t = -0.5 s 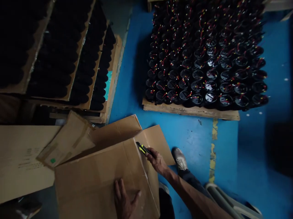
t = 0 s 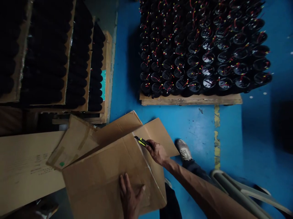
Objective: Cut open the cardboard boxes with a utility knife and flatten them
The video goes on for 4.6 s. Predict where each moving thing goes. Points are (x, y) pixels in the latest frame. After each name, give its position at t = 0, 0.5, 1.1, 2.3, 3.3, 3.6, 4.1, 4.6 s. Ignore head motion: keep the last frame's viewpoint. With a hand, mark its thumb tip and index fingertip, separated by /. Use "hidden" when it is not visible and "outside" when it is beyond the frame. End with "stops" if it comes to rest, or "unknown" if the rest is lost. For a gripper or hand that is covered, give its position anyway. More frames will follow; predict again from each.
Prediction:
yellow and black utility knife: (143, 143) (146, 145) (149, 154) (138, 188) (86, 197) (85, 198) (90, 195) (90, 195)
large taped brown cardboard box: (114, 172) (117, 173) (117, 174) (124, 177) (118, 177) (118, 177) (119, 179) (120, 179)
left hand: (140, 183)/(126, 173) (141, 184)/(126, 173) (140, 185)/(126, 173) (104, 204)/(96, 203) (106, 210)/(90, 218) (107, 210)/(90, 218) (104, 212)/(89, 218) (103, 212)/(88, 218)
right hand: (145, 145)/(146, 142) (147, 149)/(148, 145) (151, 158)/(151, 155) (146, 193)/(137, 185) (90, 199)/(87, 194) (90, 199)/(87, 195) (95, 197)/(92, 191) (96, 199)/(93, 192)

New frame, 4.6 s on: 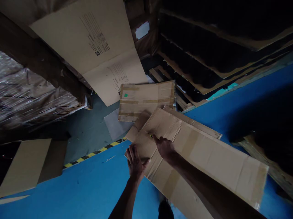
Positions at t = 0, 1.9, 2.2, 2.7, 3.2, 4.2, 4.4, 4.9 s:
yellow and black utility knife: (153, 137) outside (234, 181) (239, 180) (255, 216) (267, 210) (257, 208) (248, 201)
large taped brown cardboard box: (190, 161) (188, 160) (188, 160) (194, 158) (200, 158) (205, 155) (206, 157) (211, 156)
left hand: (147, 158)/(135, 146) (181, 156)/(175, 153) (193, 154)/(189, 155) (213, 163)/(211, 164) (217, 165)/(214, 167) (217, 164)/(213, 165) (225, 178)/(219, 175) (234, 192)/(220, 177)
right hand: (156, 145)/(156, 138) outside (240, 190)/(240, 186) (240, 187)/(240, 182) outside/(261, 215) (275, 213)/(273, 209) outside/(260, 215) (254, 210)/(248, 209)

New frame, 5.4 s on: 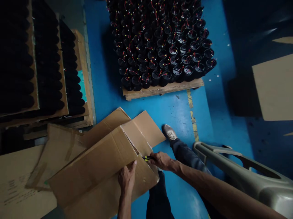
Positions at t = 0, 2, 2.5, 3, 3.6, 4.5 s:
yellow and black utility knife: (148, 158) hidden hidden (79, 208) (69, 210) (91, 207)
large taped brown cardboard box: (106, 170) hidden hidden outside outside outside

